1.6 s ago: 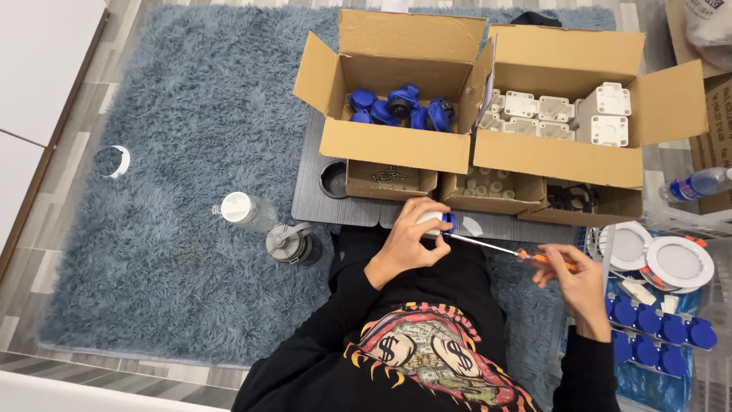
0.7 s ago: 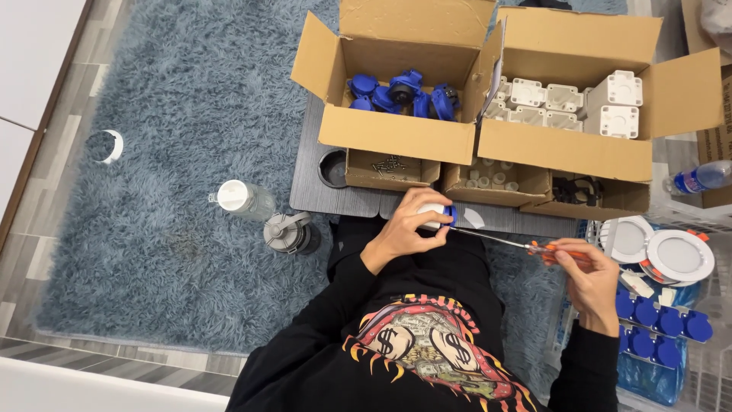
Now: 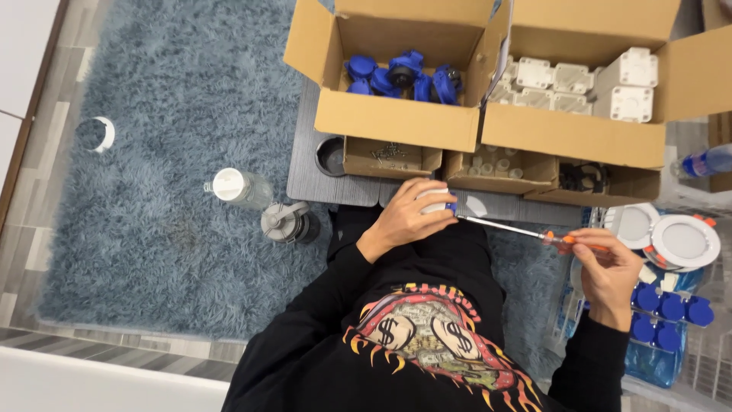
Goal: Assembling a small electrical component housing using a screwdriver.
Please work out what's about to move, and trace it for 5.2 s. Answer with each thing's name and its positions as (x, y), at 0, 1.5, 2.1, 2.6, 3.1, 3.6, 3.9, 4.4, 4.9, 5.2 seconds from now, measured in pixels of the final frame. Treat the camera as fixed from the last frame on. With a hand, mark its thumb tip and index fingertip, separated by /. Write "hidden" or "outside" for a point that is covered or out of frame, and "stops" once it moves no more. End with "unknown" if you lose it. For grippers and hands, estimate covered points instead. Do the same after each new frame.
orange-handled screwdriver: (542, 237) (543, 244) (546, 243) (549, 245) (549, 241) (549, 236) (547, 240) (538, 247) (534, 246) (525, 245)
white square housing: (435, 201) (438, 203) (434, 199) (431, 200) (431, 200) (437, 207) (439, 218) (436, 216) stops
left hand: (453, 217)/(450, 212) (449, 212)/(453, 206) (451, 213)/(453, 215) (421, 178)/(428, 175) (440, 211)/(441, 194) (441, 221)/(449, 192) (433, 228)/(453, 205) (452, 234)/(449, 216) (447, 227)/(450, 214) (444, 227)/(448, 214)
right hand: (576, 249)/(580, 243) (575, 256)/(581, 250) (582, 254)/(586, 250) (583, 255)/(588, 251) (585, 260)/(588, 251) (591, 253)/(594, 240) (594, 250)/(597, 245) (586, 251)/(590, 249) (579, 244)/(578, 244) (558, 251)/(563, 244)

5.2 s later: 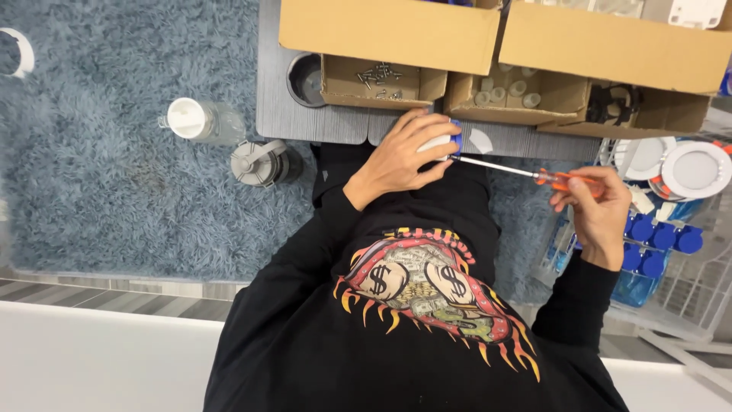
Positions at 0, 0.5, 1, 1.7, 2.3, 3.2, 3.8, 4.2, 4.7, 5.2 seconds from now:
orange-handled screwdriver: (535, 175) (532, 179) (532, 175) (530, 178) (534, 177) (549, 169) (461, 188) (428, 204) (411, 212) (417, 207)
white square housing: (437, 144) (436, 146) (433, 145) (430, 145) (434, 147) (441, 134) (461, 166) (461, 166) (460, 142) (465, 141)
blue socket with flip lid: (455, 140) (455, 141) (452, 140) (451, 139) (453, 143) (461, 132) (486, 159) (486, 159) (480, 141) (482, 141)
left hand: (449, 159)/(455, 145) (446, 160)/(453, 150) (442, 161)/(450, 154) (440, 160)/(446, 155) (444, 161)/(448, 159) (458, 154)/(462, 147) (409, 81)/(421, 70) (435, 115)/(448, 104) (451, 177)/(485, 138) (471, 164)/(504, 136)
right hand: (572, 183)/(578, 175) (576, 173)/(565, 172) (577, 180)/(573, 165) (579, 169)/(560, 169) (576, 176)/(570, 168) (585, 187)/(592, 176) (490, 197)/(487, 187) (451, 217)/(445, 203) (415, 220)/(423, 211) (419, 204)/(422, 200)

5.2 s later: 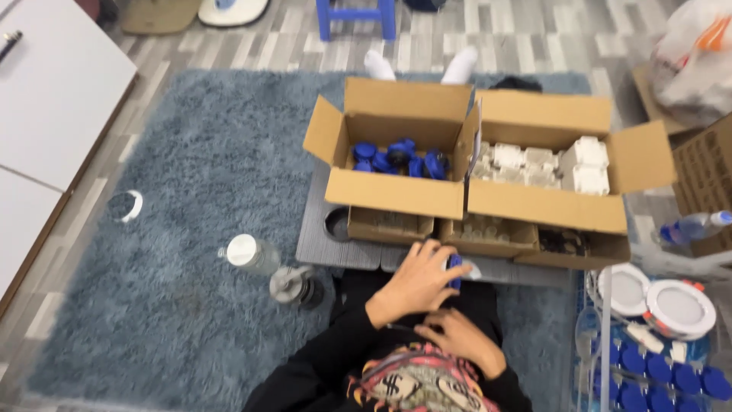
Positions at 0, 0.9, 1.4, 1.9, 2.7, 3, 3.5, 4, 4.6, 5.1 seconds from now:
orange-handled screwdriver: (418, 334) (427, 326) (427, 326) (427, 326) (427, 326) (427, 318) (437, 331) (469, 321) (468, 316) (461, 308)
white square housing: (444, 271) (420, 262) stops
blue socket with flip lid: (455, 271) (425, 279) (434, 306) (408, 285) (404, 286) (398, 280) (388, 280) (386, 276) (394, 279) (391, 263)
left hand: (452, 290)/(468, 267) (434, 300)/(432, 278) (447, 329)/(442, 304) (422, 306)/(408, 287) (408, 301)/(403, 277) (381, 274)/(397, 268) (370, 267)/(391, 266) (372, 264)/(388, 266) (387, 264)/(400, 270) (382, 249)/(398, 257)
right hand: (420, 331)/(423, 330) (433, 319)/(430, 306) (451, 299)/(444, 291) (495, 282)/(486, 284) (538, 281)/(529, 273) (450, 329)/(449, 316) (463, 357)/(462, 335) (485, 335)/(491, 321) (485, 324)/(493, 314) (469, 317)/(476, 307)

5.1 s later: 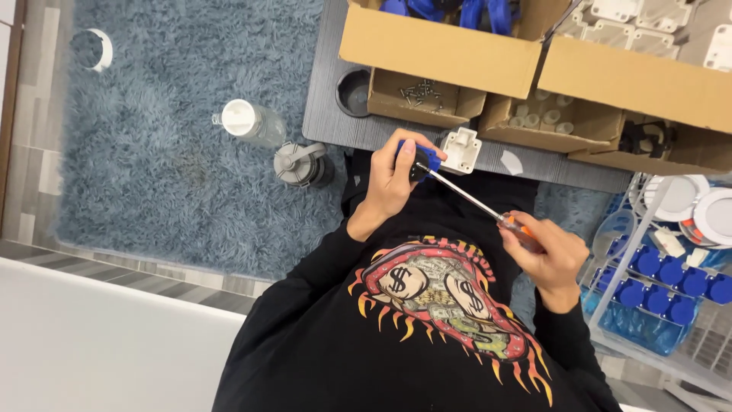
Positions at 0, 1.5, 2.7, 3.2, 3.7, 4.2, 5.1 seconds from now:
orange-handled screwdriver: (498, 217) (504, 204) (504, 204) (490, 205) stops
blue socket with flip lid: (420, 161) (420, 133) (433, 129) (428, 131) (423, 128) (420, 125) (425, 131)
left hand: (409, 140)/(429, 150) (415, 110)/(436, 120) (427, 104)/(444, 117) (430, 111)/(446, 124) (418, 106)/(440, 116) stops
right hand: (504, 224)/(515, 215) (515, 219)/(527, 211) (510, 217)/(527, 203) (512, 215)/(494, 211) (505, 219)/(506, 207) (507, 219)/(517, 202) (498, 215)/(506, 206)

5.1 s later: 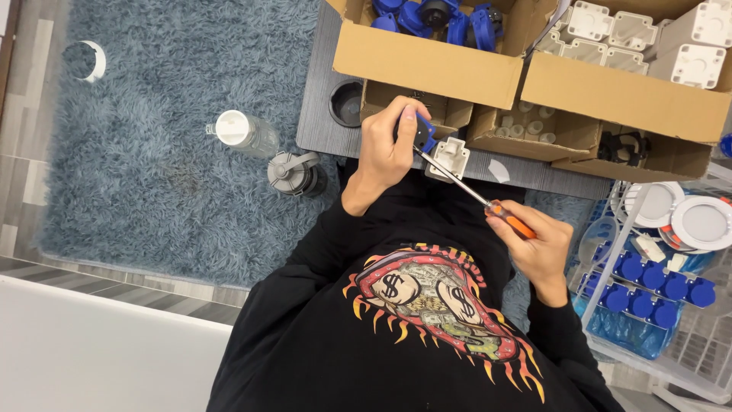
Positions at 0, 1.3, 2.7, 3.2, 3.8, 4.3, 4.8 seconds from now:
orange-handled screwdriver: (485, 203) (452, 240) hidden hidden (434, 181) hidden hidden
blue socket with flip lid: (420, 134) (400, 146) (439, 199) (445, 212) (451, 215) (447, 208) (448, 202)
left hand: (409, 108)/(429, 119) (421, 165)/(404, 121) (441, 180)/(463, 183) (439, 184)/(455, 201) (443, 194)/(457, 224) (438, 182)/(458, 196) (442, 202)/(461, 187)
right hand: (490, 217)/(498, 207) (465, 253)/(467, 241) (429, 209)/(450, 177) (429, 230)/(454, 191) (493, 198)/(476, 205) (433, 230)/(460, 187) (433, 219)/(463, 182)

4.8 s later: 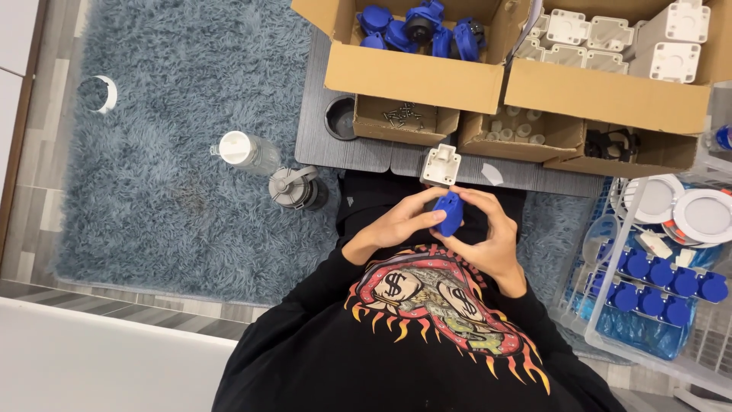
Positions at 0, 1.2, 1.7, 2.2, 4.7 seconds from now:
blue socket with flip lid: (448, 213) (450, 206) (445, 204) (450, 193) hidden
left hand: (442, 213)/(460, 198) (449, 218)/(454, 188) (444, 215)/(448, 180) (448, 213)/(453, 193) (456, 181)/(446, 147)
right hand: (435, 230)/(462, 192) (464, 215)/(468, 188) (456, 219)/(462, 200) (473, 211)/(471, 178) unknown

